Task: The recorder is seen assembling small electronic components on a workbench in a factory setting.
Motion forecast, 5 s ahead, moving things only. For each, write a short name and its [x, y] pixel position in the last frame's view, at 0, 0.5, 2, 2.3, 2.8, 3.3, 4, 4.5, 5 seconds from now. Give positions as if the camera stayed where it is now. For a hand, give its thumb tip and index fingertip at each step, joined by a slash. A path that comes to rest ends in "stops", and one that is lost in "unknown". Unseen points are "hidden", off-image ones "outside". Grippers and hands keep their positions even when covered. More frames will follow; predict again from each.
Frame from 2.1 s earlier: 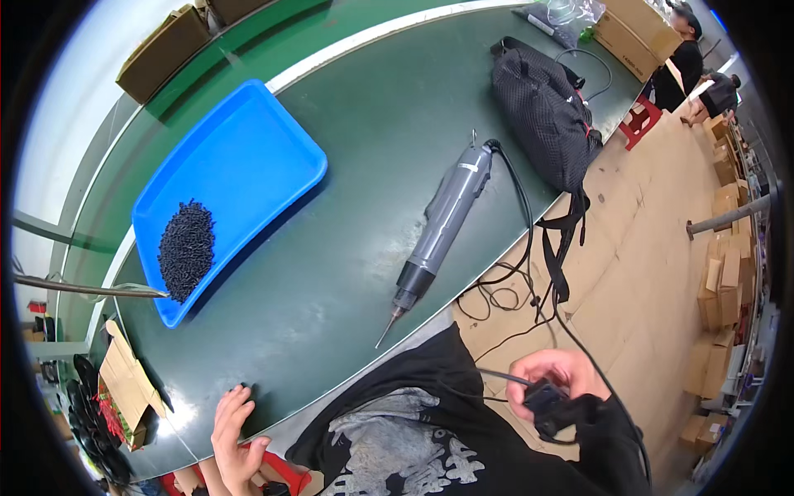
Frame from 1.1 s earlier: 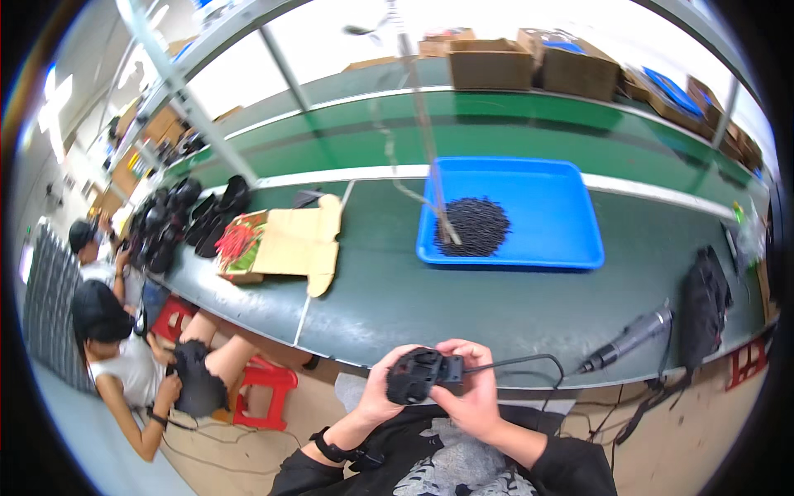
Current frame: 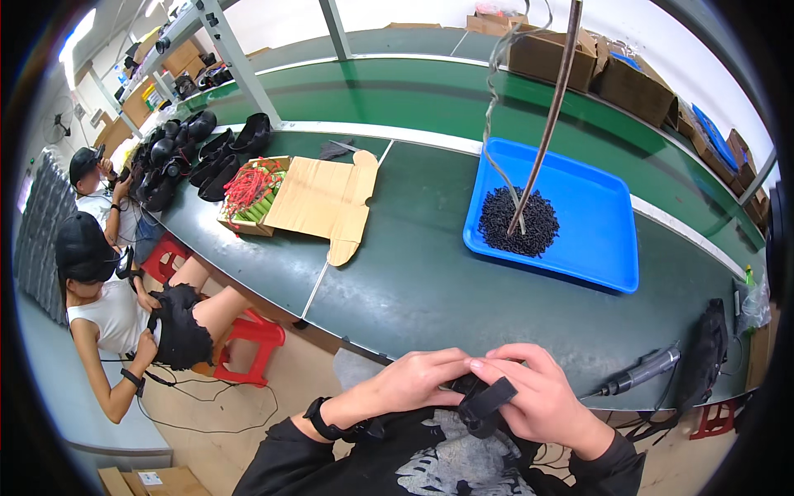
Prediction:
black wrist camera with strap: [481, 397] [482, 394] [465, 389] [464, 379] [466, 388] [466, 393] stops
left hand: [456, 396]/[477, 363] [461, 395]/[484, 358] [449, 392]/[469, 360] [458, 395]/[463, 359] [460, 401]/[470, 363] [454, 410]/[472, 368] stops
right hand: [499, 388]/[480, 358] [500, 409]/[508, 395] [538, 397]/[561, 359] [579, 355]/[600, 338] [561, 388]/[573, 347] [526, 437]/[519, 409] [529, 475]/[508, 447] [503, 444]/[492, 445] [497, 423]/[482, 413]

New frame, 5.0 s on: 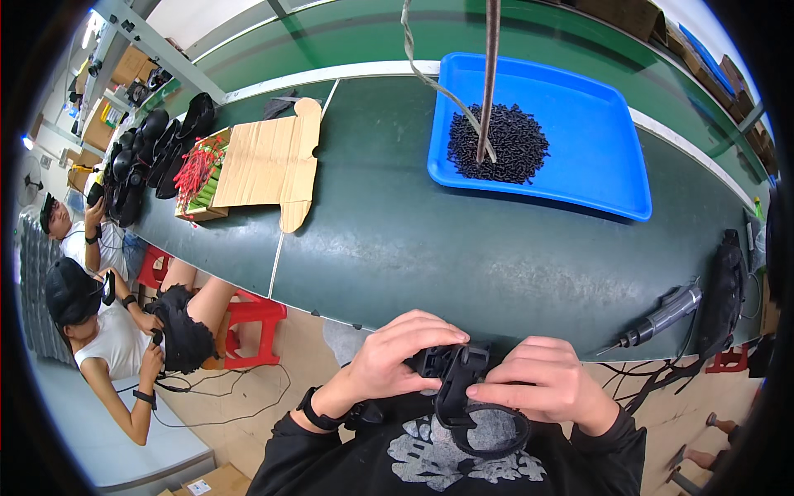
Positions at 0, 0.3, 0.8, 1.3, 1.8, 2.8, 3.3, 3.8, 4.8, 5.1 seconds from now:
left hand: [450, 386]/[459, 335] [450, 396]/[464, 348] [453, 393]/[465, 346] [426, 376]/[449, 358] [453, 360]/[462, 349] [455, 355]/[459, 345] [457, 351]/[464, 340] [455, 347]/[459, 338] [462, 359]/[469, 350] [468, 362]/[475, 353]
right hand: [497, 397]/[474, 392] [486, 391]/[479, 373] [483, 383]/[492, 368] [479, 370]/[485, 361] [483, 368]/[489, 349] [493, 389]/[486, 355] [478, 397]/[477, 382] [534, 409]/[498, 363] [481, 381]/[505, 330] [481, 378]/[488, 353]

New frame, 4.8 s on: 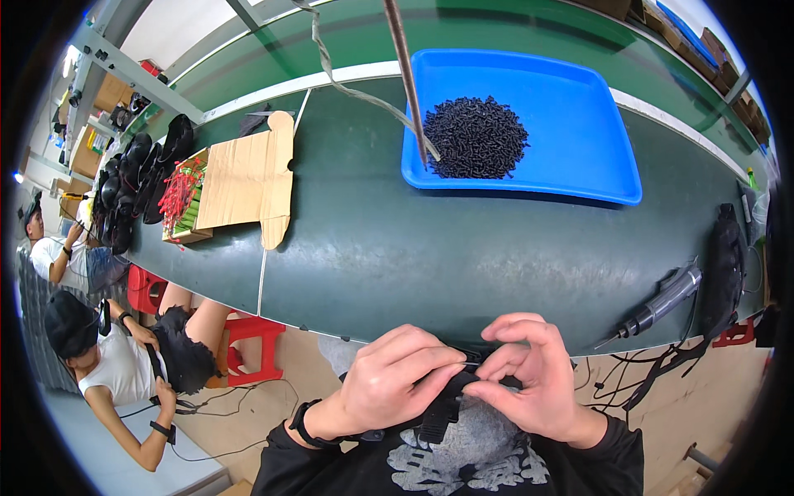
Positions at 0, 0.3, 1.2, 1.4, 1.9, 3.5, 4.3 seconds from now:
black wrist camera with strap: [457, 379] [460, 377] [462, 350] [464, 354] [465, 351] [461, 343] [460, 343]
left hand: [452, 366]/[457, 357] [458, 368]/[463, 359] [451, 379]/[442, 371] [452, 379]/[441, 376] [457, 363]/[446, 365] [434, 370]/[449, 344] [439, 371]/[447, 338]
right hand: [473, 387]/[492, 334] [473, 383]/[478, 358] [473, 378]/[491, 367] [470, 383]/[492, 370] [469, 374]/[472, 356] [480, 363]/[471, 331] [474, 364]/[468, 332]

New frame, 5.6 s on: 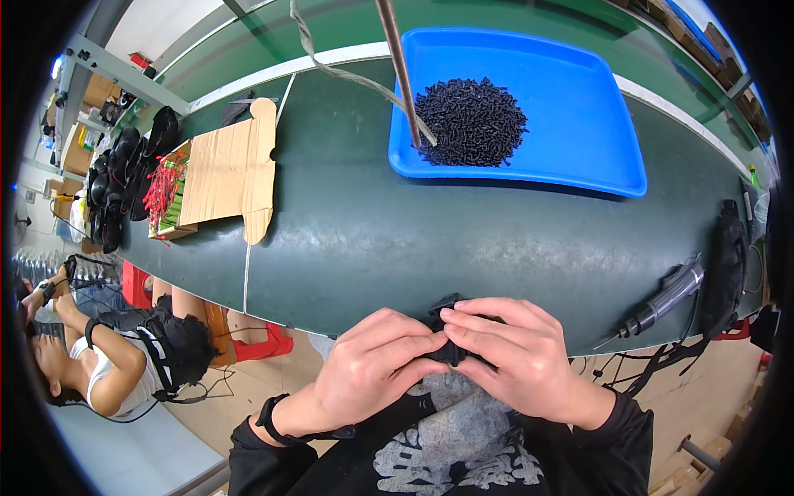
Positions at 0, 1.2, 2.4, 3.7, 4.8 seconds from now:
black wrist camera with strap: [449, 332] [467, 333] [500, 320] [482, 430] hidden
left hand: [438, 371]/[440, 340] [473, 365]/[477, 327] [501, 333]/[497, 327] [511, 367]/[496, 388] [563, 330]/[548, 343]
right hand: [465, 361]/[456, 329] [489, 342]/[482, 326] [480, 389]/[473, 371] [464, 454]/[420, 459] [420, 484]/[368, 489]

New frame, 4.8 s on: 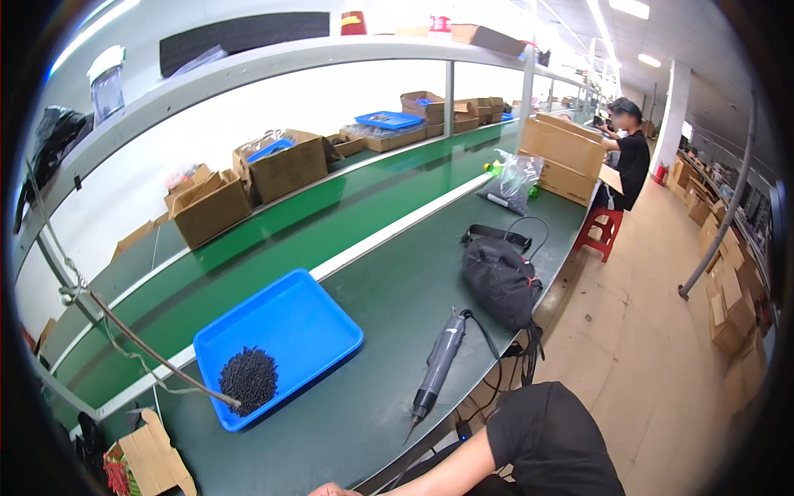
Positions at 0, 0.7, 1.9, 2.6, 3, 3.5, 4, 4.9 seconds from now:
black wrist camera with strap: hidden hidden outside outside outside outside [243, 477] outside
left hand: [365, 450]/[369, 461] [341, 431]/[346, 445] [310, 464]/[321, 478] [291, 458]/[307, 461] [279, 459]/[292, 467] [273, 456]/[277, 465] [259, 435]/[268, 446] [279, 448]/[280, 461]
right hand: outside outside outside outside outside outside outside/[146, 492] outside

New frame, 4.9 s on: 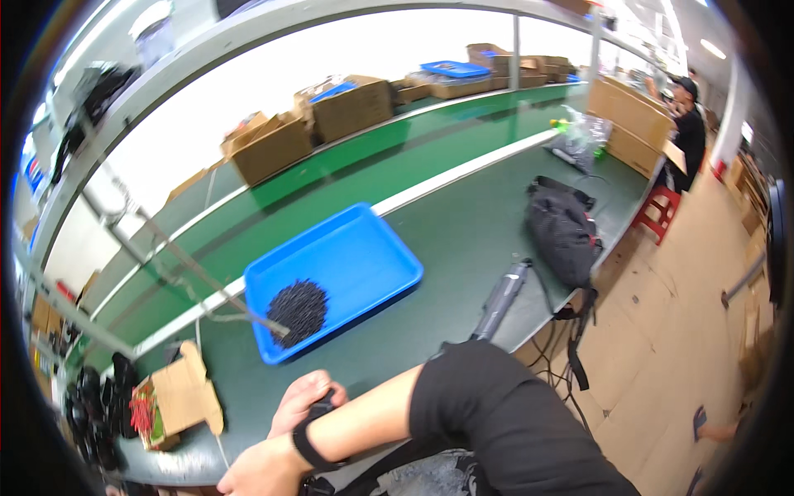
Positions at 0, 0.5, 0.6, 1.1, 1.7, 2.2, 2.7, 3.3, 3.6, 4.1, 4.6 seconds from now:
black wrist camera with strap: [313, 440] [349, 435] [351, 435] [367, 452] [385, 453] [364, 397] [354, 339] [403, 324] [403, 320] [395, 323] [409, 317]
left hand: [326, 378]/[324, 392] [348, 362]/[350, 376] [332, 361]/[334, 376] [359, 433]/[352, 425] [362, 438]/[365, 432] [330, 410]/[339, 393] [366, 371]/[332, 331] [431, 361]/[393, 319] [436, 369]/[394, 312] [427, 348]/[381, 282] [440, 339]/[400, 269]
right hand: outside [197, 440]/[209, 456] [220, 487]/[228, 485] outside outside [226, 453]/[229, 441] [247, 326]/[253, 328] [321, 272]/[322, 274] [316, 259]/[319, 265] [289, 230]/[299, 245] [313, 322]/[318, 320]

